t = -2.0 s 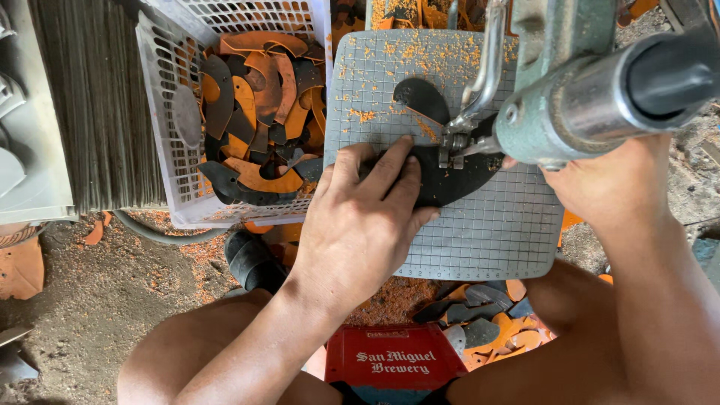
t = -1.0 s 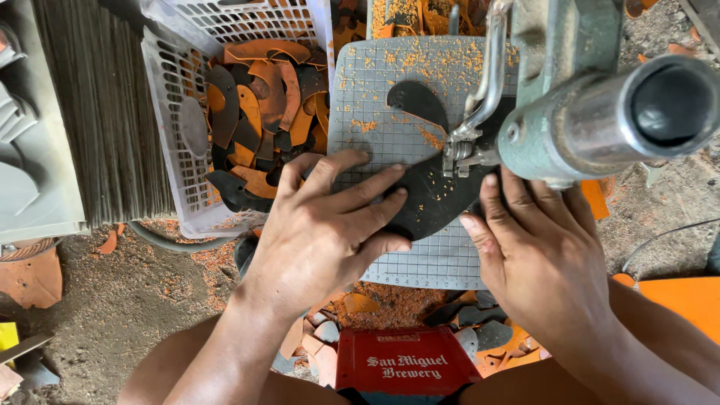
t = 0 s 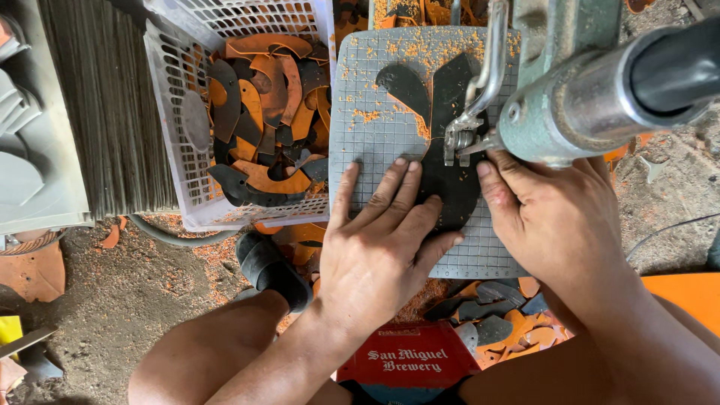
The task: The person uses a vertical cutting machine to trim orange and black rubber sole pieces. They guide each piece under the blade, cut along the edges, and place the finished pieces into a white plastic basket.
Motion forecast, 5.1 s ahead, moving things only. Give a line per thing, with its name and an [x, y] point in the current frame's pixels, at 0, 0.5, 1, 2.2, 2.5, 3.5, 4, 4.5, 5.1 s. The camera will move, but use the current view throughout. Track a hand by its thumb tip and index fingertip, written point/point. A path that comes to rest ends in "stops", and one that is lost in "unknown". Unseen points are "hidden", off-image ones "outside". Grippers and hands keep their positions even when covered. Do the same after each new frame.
black and orange rubber sole piece: [450, 163] [448, 152] [445, 138] [443, 131] [440, 129] [428, 115] [421, 110] [416, 106] [409, 102]
left hand: [457, 239]/[433, 201] [472, 231]/[442, 202] [474, 240]/[444, 182] [391, 201]/[424, 156] [405, 200]/[422, 154] [404, 200]/[420, 152] [403, 203]/[422, 155] [406, 203]/[422, 155] [407, 195]/[421, 151]
right hand: [483, 174]/[487, 144] [485, 163]/[486, 136] [487, 160]/[497, 137] [463, 215]/[487, 178] [469, 209]/[492, 172] [486, 189]/[495, 154] [496, 175]/[497, 151] [496, 167]/[497, 146] [484, 151]/[505, 116]

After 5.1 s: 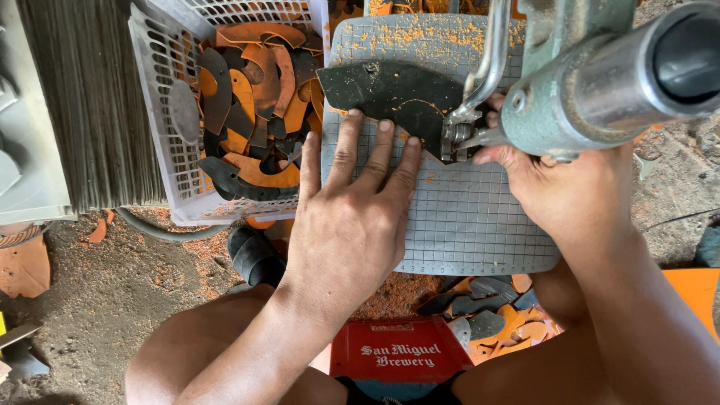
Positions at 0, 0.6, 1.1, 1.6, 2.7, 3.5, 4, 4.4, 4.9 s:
black and orange rubber sole piece: [403, 96] [401, 92] [387, 62] [201, 70] [222, 89] stops
black and orange rubber sole piece: hidden hidden hidden hidden [473, 298] [473, 183] [467, 175] [463, 173] [455, 170]
left hand: [398, 190]/[413, 145] [386, 186]/[409, 137] [395, 170]/[414, 130] [190, 113]/[54, 19] [290, 163]/[278, 138] [425, 235]/[414, 200] [427, 225]/[414, 193] [424, 219]/[411, 189] [406, 190]/[387, 154]
right hand: [477, 146]/[499, 110] [490, 120]/[501, 98] [486, 88]/[498, 55] [495, 68]/outside [587, 267]/[587, 264] [532, 193]/[522, 155] [514, 184]/[524, 144] [526, 176]/[520, 157] [496, 194]/[513, 151]

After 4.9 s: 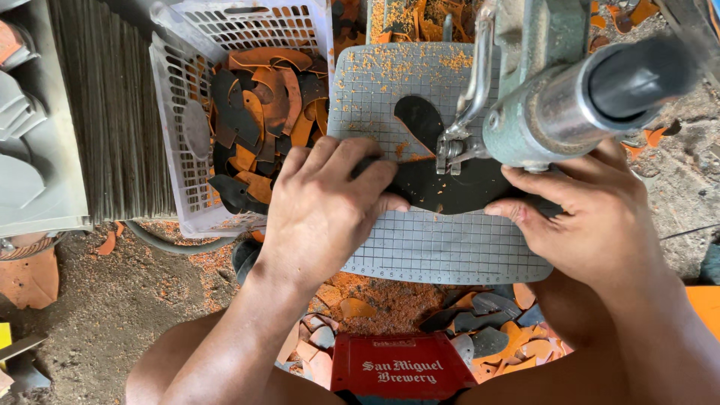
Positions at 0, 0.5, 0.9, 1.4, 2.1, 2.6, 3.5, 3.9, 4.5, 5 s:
black and orange rubber sole piece: [452, 186] [451, 182] [450, 178] [450, 172] [457, 176] [455, 176] [457, 176] [454, 172] [452, 164] [449, 153]
left hand: [405, 204]/[387, 170] [396, 188]/[377, 143] [392, 171]/[367, 127] [394, 148]/[366, 100] [448, 241]/[406, 174] [442, 225]/[403, 157] [427, 181]/[407, 122] [422, 166]/[419, 106] [466, 232]/[417, 187] [455, 230]/[415, 180]
right hand: [493, 209]/[507, 168] [481, 215]/[506, 177] [470, 218]/[501, 185] [457, 215]/[494, 189] [529, 225]/[513, 199] [493, 244]/[498, 206] [449, 243]/[468, 205] [431, 234]/[457, 200] [486, 228]/[484, 169] [477, 222]/[482, 171]

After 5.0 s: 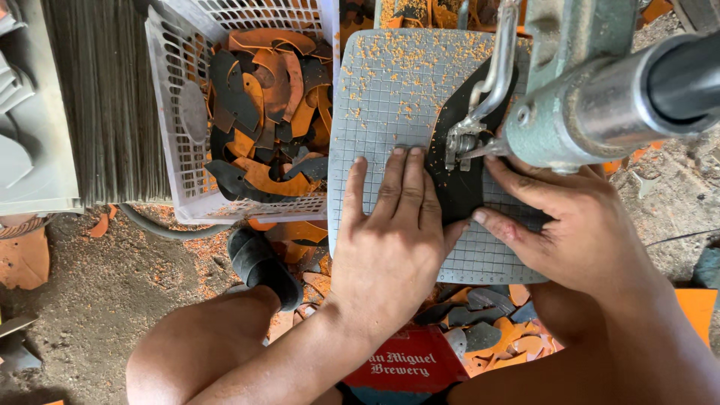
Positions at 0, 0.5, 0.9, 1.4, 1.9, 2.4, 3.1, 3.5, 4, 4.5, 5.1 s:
black and orange rubber sole piece: [458, 146] [463, 135] [463, 131] [466, 125] [467, 119] [466, 111] [466, 92] [452, 58] [269, 68] [283, 64] [300, 59]
left hand: [460, 226]/[422, 173] [447, 220]/[423, 151] [439, 213]/[422, 144] [432, 191]/[427, 125] [425, 187]/[429, 118] [424, 176]/[427, 108] [424, 169]/[450, 112] [426, 126]/[429, 83] [229, 115]/[190, 66] [237, 193]/[200, 160] [236, 207]/[199, 171]
right hand: [483, 219]/[491, 166] [472, 211]/[489, 162] [467, 204]/[490, 160] [459, 196]/[487, 159] [471, 189]/[489, 157] [481, 179]/[490, 155] [478, 172]/[488, 141] [485, 164]/[494, 129] [558, 135]/[563, 107] [350, 261]/[333, 249] [316, 247]/[300, 228]

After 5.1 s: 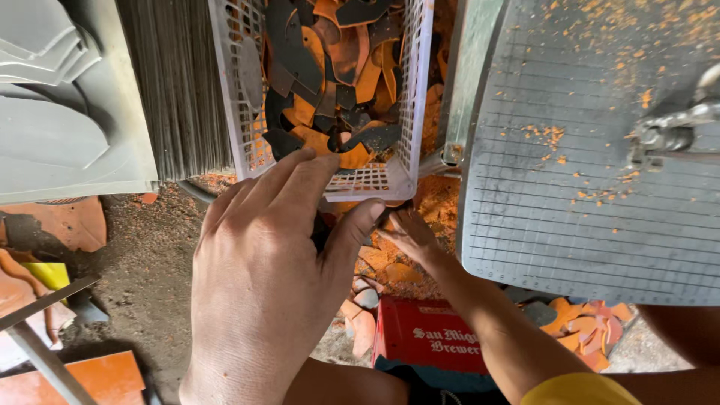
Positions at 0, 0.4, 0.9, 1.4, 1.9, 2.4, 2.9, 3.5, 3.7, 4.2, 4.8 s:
black and orange rubber sole piece: hidden hidden [657, 267] outside [612, 226] [602, 184] [610, 171] [626, 176] [629, 173] stops
left hand: [372, 207]/[324, 161] [372, 214]/[325, 168] [527, 272]/[513, 241] [581, 253]/[572, 206] [540, 277]/[560, 218] [548, 215]/[574, 158] [551, 198]/[578, 137] [562, 215]/[575, 152] [568, 216]/[579, 152] [583, 221]/[584, 169] [599, 220]/[593, 188]
right hand: [379, 224]/[362, 203] [403, 265]/[390, 245] [695, 305]/outside outside [671, 273]/[672, 230] [660, 241]/[656, 218] [663, 230]/[662, 206] [700, 203]/[701, 184] [700, 189]/[703, 164] [700, 177]/outside outside

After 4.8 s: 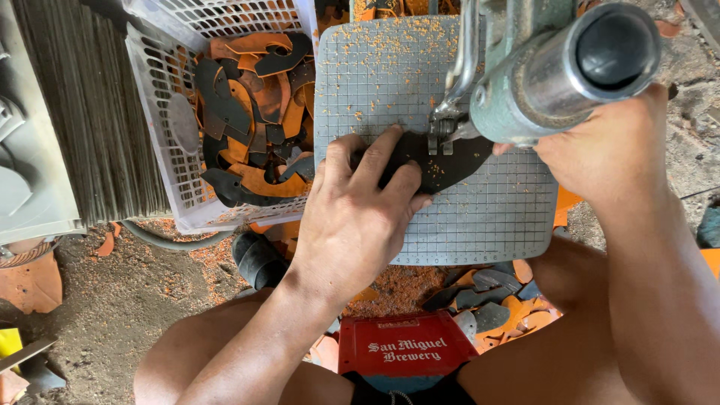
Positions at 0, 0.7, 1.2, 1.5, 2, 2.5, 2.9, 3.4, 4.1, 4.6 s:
black and orange rubber sole piece: [439, 161] [436, 158] [425, 168] [429, 163] [432, 156] [435, 145] [432, 140] [432, 134] [430, 124] [421, 116]
left hand: [426, 202]/[410, 176] [436, 198]/[421, 170] [379, 223]/[383, 179] [400, 232]/[391, 193] [425, 231]/[401, 208] [444, 226]/[414, 206] [459, 220]/[429, 200] [467, 213]/[436, 195] [388, 215]/[410, 167] [416, 219]/[415, 168]
right hand: [497, 122]/[507, 112] [543, 77]/[558, 74] [463, 187]/[478, 160] [452, 191]/[472, 160] [458, 172]/[473, 144] [464, 159]/[469, 132] [465, 149]/[466, 125] [465, 139]/[466, 113] [441, 214]/[468, 187] [460, 206]/[470, 176]

